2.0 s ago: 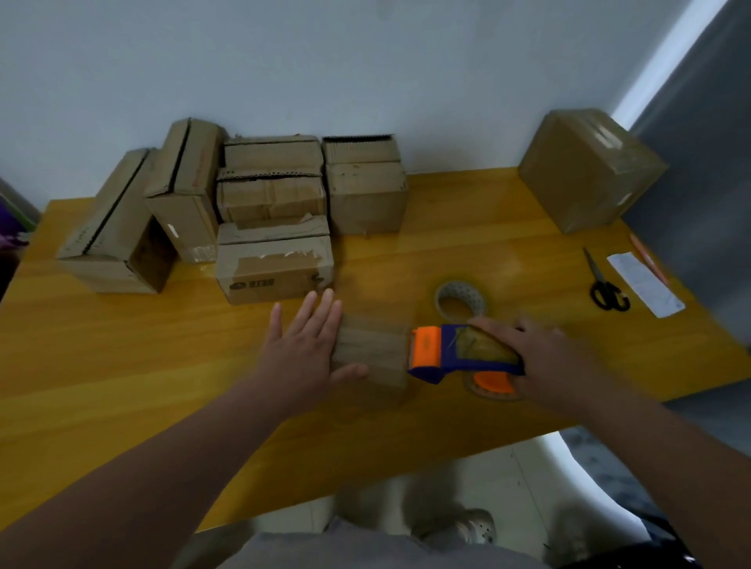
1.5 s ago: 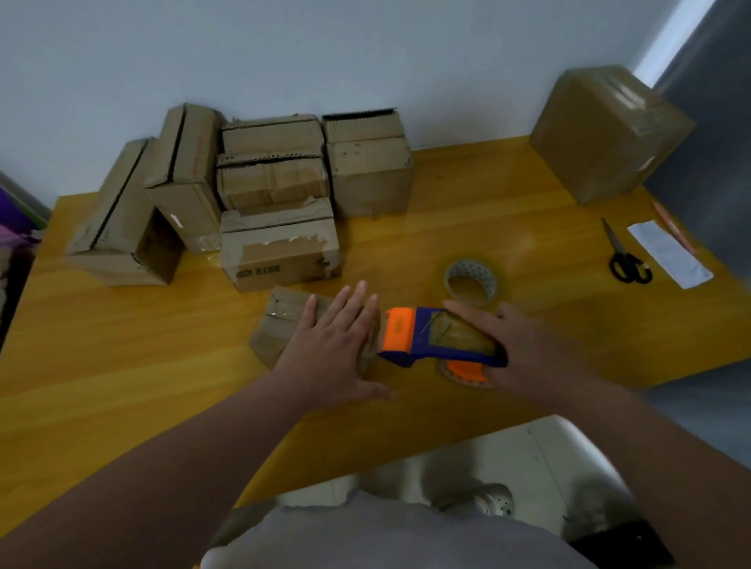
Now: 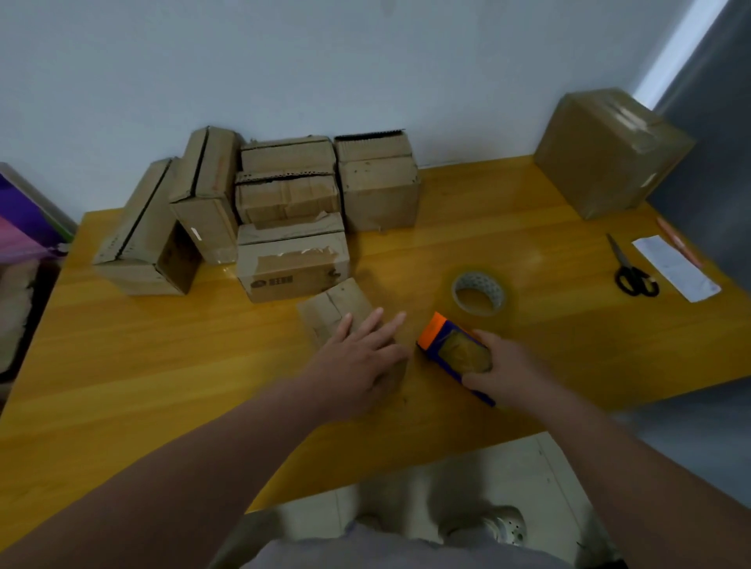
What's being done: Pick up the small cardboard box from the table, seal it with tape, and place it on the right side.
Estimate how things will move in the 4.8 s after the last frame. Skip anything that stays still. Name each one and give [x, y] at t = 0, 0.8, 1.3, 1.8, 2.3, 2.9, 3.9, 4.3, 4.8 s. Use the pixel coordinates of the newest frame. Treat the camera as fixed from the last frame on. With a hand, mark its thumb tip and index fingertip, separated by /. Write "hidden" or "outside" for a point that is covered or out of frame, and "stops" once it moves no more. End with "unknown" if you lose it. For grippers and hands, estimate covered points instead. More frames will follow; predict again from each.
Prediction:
orange and blue tape dispenser: [460, 357] [473, 322] [461, 301] [421, 303] [457, 350] [450, 364] [442, 373] [438, 376] [459, 381]
left hand: [393, 370]/[416, 338] [349, 383]/[389, 316] [377, 334]/[379, 277] [352, 300]/[354, 295] [295, 332]/[294, 345] [299, 346]/[298, 369] [308, 341]/[319, 338] [344, 361]/[316, 320] [361, 415]/[374, 329]
right hand: [458, 374]/[472, 324] [478, 338]/[488, 298] [471, 333]/[473, 278] [423, 337]/[431, 270] [473, 392]/[451, 310] [460, 397]/[444, 323] [446, 407]/[436, 332] [443, 408]/[434, 330] [469, 423]/[456, 342]

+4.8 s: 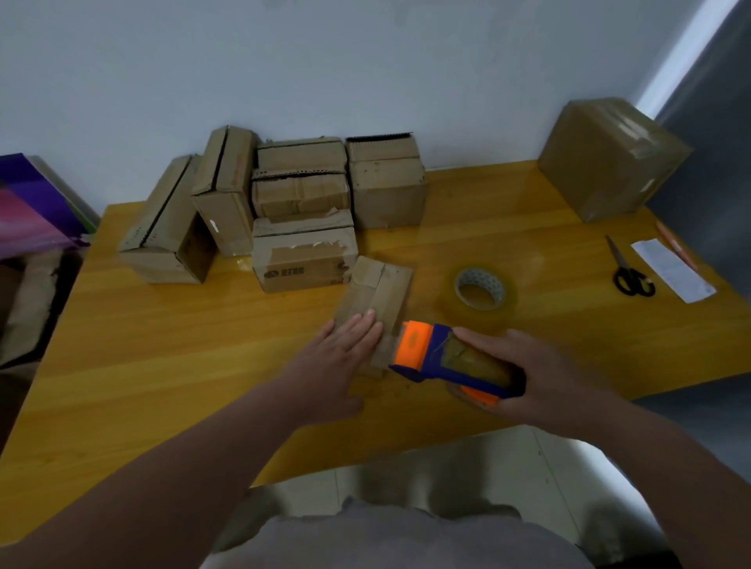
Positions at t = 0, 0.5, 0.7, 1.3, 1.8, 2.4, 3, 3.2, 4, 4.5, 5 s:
small brown cardboard box: [372, 314] [372, 315] [373, 316] [374, 315] [372, 335] [377, 340] [373, 340] [371, 340] [347, 351] stops
orange and blue tape dispenser: [459, 361] [440, 370] [441, 375] [474, 357] [475, 364] [497, 364] stops
left hand: [366, 396]/[381, 315] [363, 393]/[397, 320] [359, 388]/[397, 321] [353, 341]/[387, 303] [350, 268]/[358, 275] [362, 328]/[361, 295] [359, 340]/[360, 307] [352, 324]/[355, 301] [362, 337]/[357, 336] [360, 355]/[366, 345] [356, 356]/[367, 345]
right hand: [467, 402]/[457, 326] [443, 382]/[415, 331] [450, 373]/[417, 340] [490, 380]/[454, 345] [444, 329]/[444, 305] [390, 365]/[410, 282] [385, 368]/[407, 284] [380, 367]/[408, 285] [399, 332]/[402, 316] [372, 321]/[372, 308] [363, 304]/[381, 315]

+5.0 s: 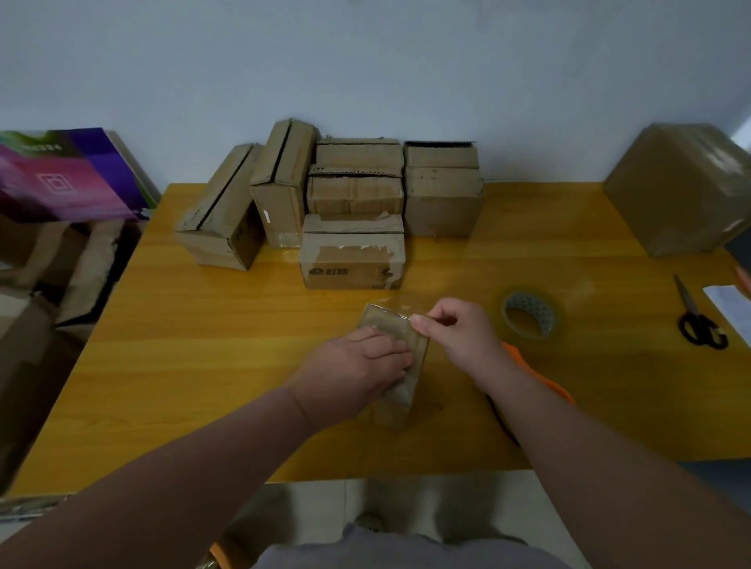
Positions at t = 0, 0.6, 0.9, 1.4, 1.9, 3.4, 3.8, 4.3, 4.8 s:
small brown cardboard box: [388, 363] [390, 365] [388, 364] [389, 367] [391, 367] [424, 341] [433, 336] stops
orange and blue tape dispenser: [530, 387] [530, 387] [530, 387] [530, 387] [530, 387] [566, 344] [583, 347] [569, 374] [570, 404]
left hand: [398, 373]/[409, 361] [373, 368]/[390, 350] [371, 367]/[390, 350] [373, 369]/[389, 351] [382, 359]/[383, 344] [402, 370]/[446, 328] [426, 291]/[434, 302] [423, 306]/[428, 321] [368, 324]/[359, 339]
right hand: [408, 318]/[427, 331] [407, 400]/[412, 311] [414, 400]/[386, 288] [429, 402]/[382, 302] [446, 382]/[403, 304] [522, 352]/[541, 315] [539, 369]/[539, 305] [527, 391]/[520, 314] [527, 436]/[534, 363]

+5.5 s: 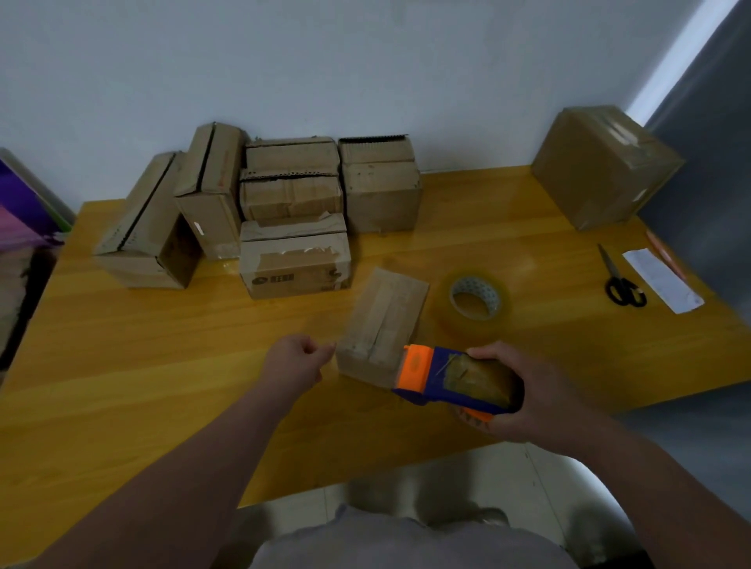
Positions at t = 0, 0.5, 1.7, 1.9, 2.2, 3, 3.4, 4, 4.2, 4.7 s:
small brown cardboard box: [381, 327] [375, 323] [364, 322] [363, 323] [363, 322] [339, 346] [333, 374] [326, 366] stops
orange and blue tape dispenser: [459, 381] [450, 373] [439, 383] [439, 395] [455, 437] [458, 393] [464, 397] [433, 416] stops
left hand: [332, 342]/[323, 363] [334, 339]/[335, 317] [342, 371]/[381, 318] [339, 358]/[383, 315] [335, 354]/[383, 314] [346, 278]/[358, 288] [353, 309]/[380, 291] [353, 392]/[354, 365] [353, 394]/[354, 365] [351, 388]/[354, 366]
right hand: [464, 422]/[464, 356] [448, 414]/[452, 353] [442, 391]/[423, 347] [448, 387]/[433, 360] [440, 407]/[432, 384] [469, 411]/[465, 385] [433, 368]/[438, 355] [370, 343]/[375, 324] [362, 342]/[373, 338] [365, 319]/[386, 344]

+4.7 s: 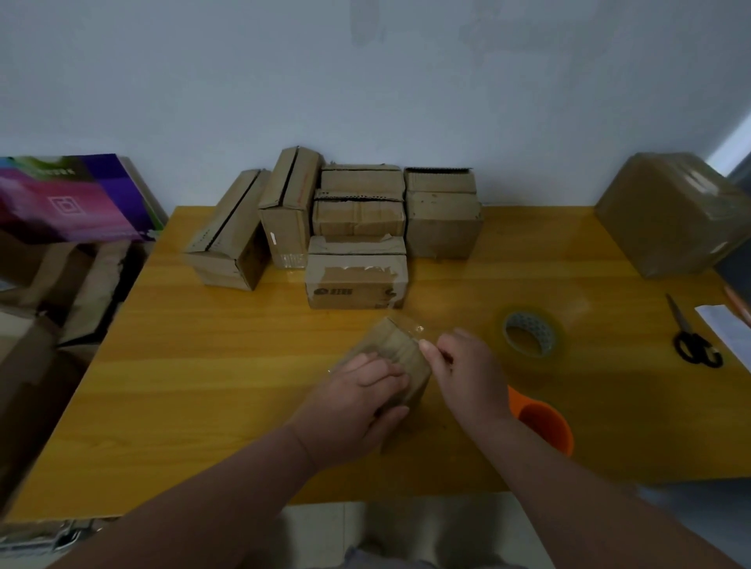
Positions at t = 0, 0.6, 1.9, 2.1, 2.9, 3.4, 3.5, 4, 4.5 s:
small brown cardboard box: [379, 379] [382, 379] [384, 381] [387, 378] [385, 379] [378, 379] [382, 377] [388, 373] [391, 362]
left hand: [406, 405]/[408, 384] [397, 378]/[375, 354] [398, 380]/[397, 363] [394, 414]/[390, 380] [389, 427]/[392, 375] [389, 427]/[392, 376] [390, 427]/[393, 375] [395, 422]/[395, 359] [355, 412]/[348, 321]
right hand: [423, 340]/[442, 367] [408, 379]/[405, 339] [410, 362]/[436, 301] [406, 408]/[415, 318] [432, 397]/[381, 306] [422, 392]/[376, 322] [431, 405]/[385, 321] [451, 387]/[409, 320] [441, 327]/[451, 311]

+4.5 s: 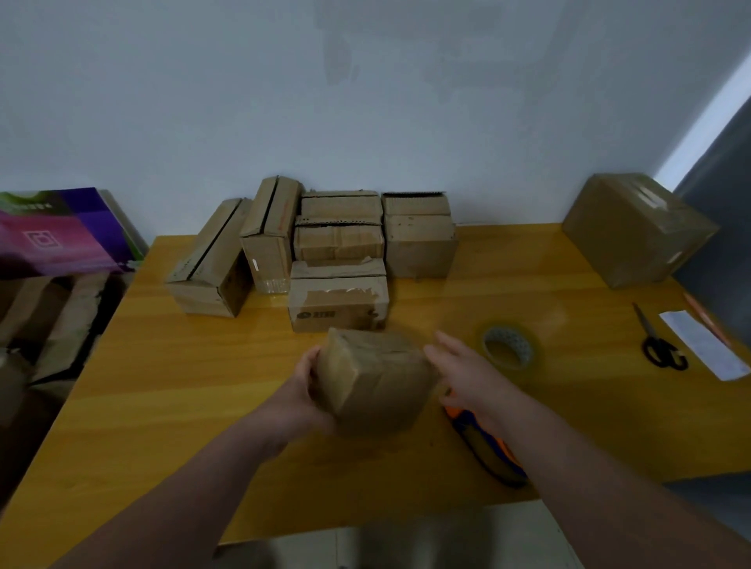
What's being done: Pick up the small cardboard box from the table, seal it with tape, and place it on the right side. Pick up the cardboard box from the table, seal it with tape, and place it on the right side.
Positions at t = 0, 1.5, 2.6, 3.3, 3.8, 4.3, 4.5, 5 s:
small brown cardboard box: [374, 381] [476, 284] [552, 220] stops
orange and blue tape dispenser: [485, 439] [485, 439] [485, 439] [485, 439] [485, 439] [485, 439] [484, 434] [479, 405]
small cardboard box with dark flap seam: [420, 246] [420, 246] [420, 246] [417, 239] [440, 259] [417, 315] [380, 390] [379, 412]
left hand: [340, 433]/[331, 343] [463, 300]/[454, 230] [496, 235]/[491, 207] [440, 256]/[442, 212] [460, 267]/[463, 242] [447, 332]/[452, 292] [411, 397]/[416, 355] [403, 454]/[374, 353]
right hand: [421, 344]/[430, 329] [504, 310]/[506, 231] [569, 219]/[547, 194] [535, 240]/[520, 209] [509, 284]/[501, 247] [480, 343]/[477, 315] [478, 404]/[488, 412] [499, 405]/[496, 376]

